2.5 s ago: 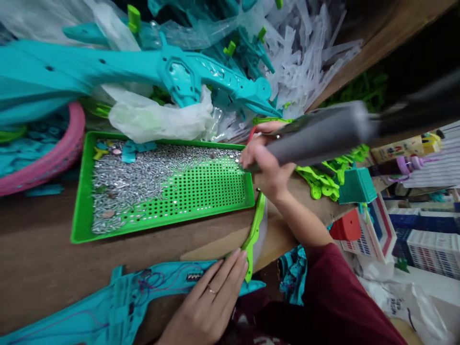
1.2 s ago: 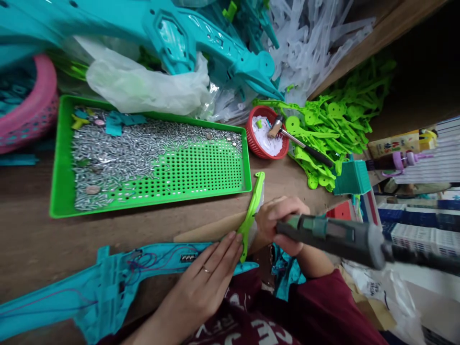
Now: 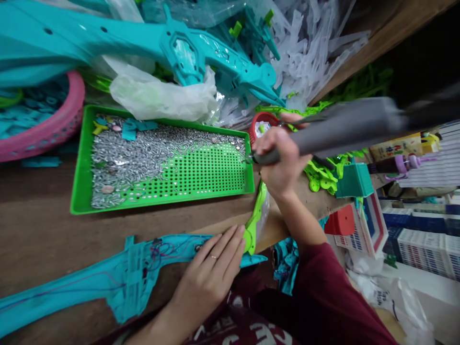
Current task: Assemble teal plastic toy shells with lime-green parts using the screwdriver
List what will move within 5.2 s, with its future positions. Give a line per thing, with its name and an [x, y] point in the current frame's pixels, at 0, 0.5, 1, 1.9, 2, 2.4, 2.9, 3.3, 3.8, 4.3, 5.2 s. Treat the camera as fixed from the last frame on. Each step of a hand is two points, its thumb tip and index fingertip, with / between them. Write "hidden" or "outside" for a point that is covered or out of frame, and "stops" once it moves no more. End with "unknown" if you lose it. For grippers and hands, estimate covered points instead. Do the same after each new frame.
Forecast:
grey electric screwdriver: [331, 131] hidden [339, 335] [308, 138] stops
teal toy cover shell: [172, 50] [172, 50] [172, 50] [172, 50] [172, 50] [172, 50] [172, 50] [172, 50] [143, 10] hidden [162, 249]
teal toy shell with wires: [129, 273] [134, 270] [132, 270] [122, 265] [121, 265] [120, 265] [130, 267] [120, 271] [135, 266] [152, 253] [130, 273]
left hand: [234, 256]/[246, 238] [239, 255]/[246, 240] [240, 255]/[249, 238] [168, 282]/[171, 261] [167, 282]/[169, 263] [169, 283]/[172, 262] [176, 281]/[179, 263] [184, 280]/[189, 264] [198, 271]/[197, 257] [211, 260]/[201, 246] [207, 284]/[204, 261]
right hand: [283, 133]/[289, 123] [279, 286]/[287, 261] [268, 323]/[262, 288] [163, 252]/[169, 248] [163, 248]/[173, 246] [160, 251]/[171, 249] [166, 250]/[179, 248] [54, 203]/[68, 189] [221, 37]/outside unknown

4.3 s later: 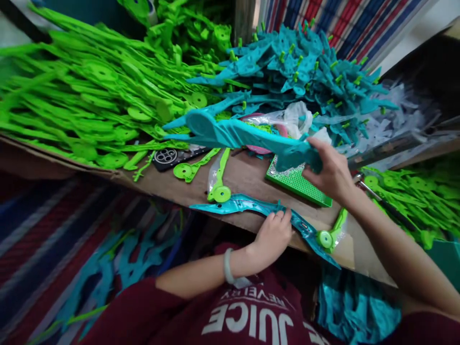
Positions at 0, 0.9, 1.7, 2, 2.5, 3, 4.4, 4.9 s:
grey electric screwdriver: [377, 153] [377, 153] [377, 153] [377, 153] [372, 171] [341, 157] [361, 167] [329, 202]
teal toy cover shell: [280, 149] [279, 205] [272, 208] [276, 212] [275, 213] [278, 211] [279, 214] [270, 212]
left hand: [293, 230]/[288, 220] [289, 241]/[288, 229] [260, 261]/[264, 254] [265, 245]/[277, 235] [279, 227]/[291, 220] [284, 233]/[295, 224] [280, 230]/[289, 227] [277, 231]/[286, 233]
right hand: [306, 168]/[301, 141] [298, 218]/[290, 200] [289, 223]/[283, 203] [294, 228]/[293, 206] [350, 182]/[342, 162] [315, 158]/[314, 151] [334, 177]/[336, 166] [286, 207]/[282, 197]

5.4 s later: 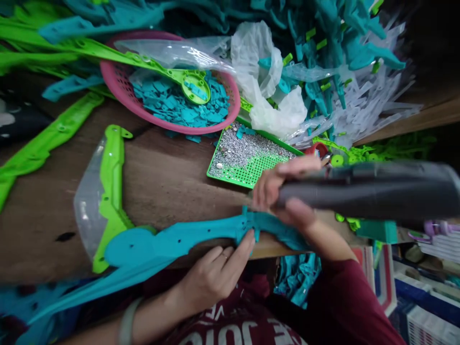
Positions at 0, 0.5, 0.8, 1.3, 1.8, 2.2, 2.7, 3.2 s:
grey electric screwdriver: [367, 192] [306, 163] [381, 195] [352, 338] [393, 226] [355, 184] [363, 189] [361, 185]
black patterned smartphone: [16, 120] [16, 120] [16, 120] [16, 120] [16, 120] outside outside outside
left hand: [239, 259]/[252, 243] [239, 257]/[252, 243] [243, 251]/[254, 237] [243, 254]/[258, 239] [244, 256]/[254, 242] outside outside outside
right hand: [273, 210]/[261, 181] [256, 173]/[257, 152] [307, 202]/[306, 168] outside/[276, 292] [330, 242]/[312, 228] [343, 192]/[353, 168] [356, 201]/[364, 178] [342, 193]/[351, 173]

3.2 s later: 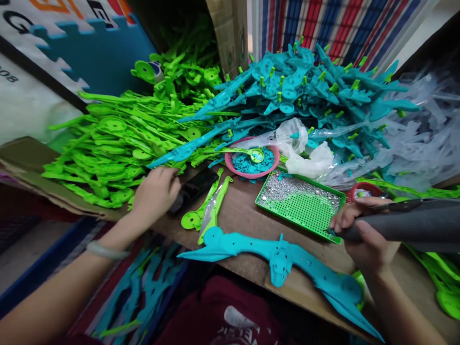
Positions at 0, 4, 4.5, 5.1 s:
grey electric screwdriver: [410, 223] [385, 216] [383, 217] [358, 300]
right hand: [356, 220]/[360, 200] [356, 213]/[371, 191] [376, 211]/[351, 181] [278, 192]/[275, 191]

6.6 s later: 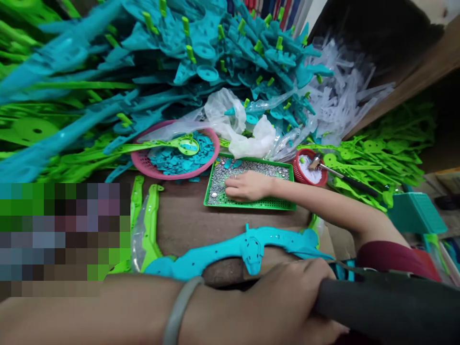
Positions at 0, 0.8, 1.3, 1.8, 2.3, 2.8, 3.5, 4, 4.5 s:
grey electric screwdriver: [388, 307] [391, 306] [392, 306] [418, 309] [321, 223] [313, 176] [288, 156] [342, 232] [323, 231]
right hand: [238, 194]/[241, 189] [243, 196]/[246, 189] [236, 189]/[238, 181] [237, 188]/[238, 182] [313, 275]/[290, 221] [273, 186]/[282, 162] [261, 166]/[271, 149] [278, 237]/[287, 209] [275, 236]/[288, 212]

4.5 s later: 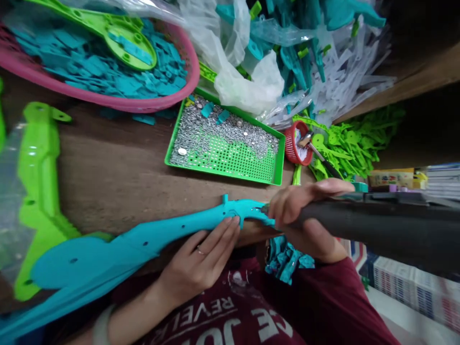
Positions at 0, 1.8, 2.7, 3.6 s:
grey electric screwdriver: [381, 228] [350, 244] [351, 252] hidden
right hand: [297, 224]/[312, 195] [269, 235]/[279, 212] [279, 241]/[287, 233] unknown

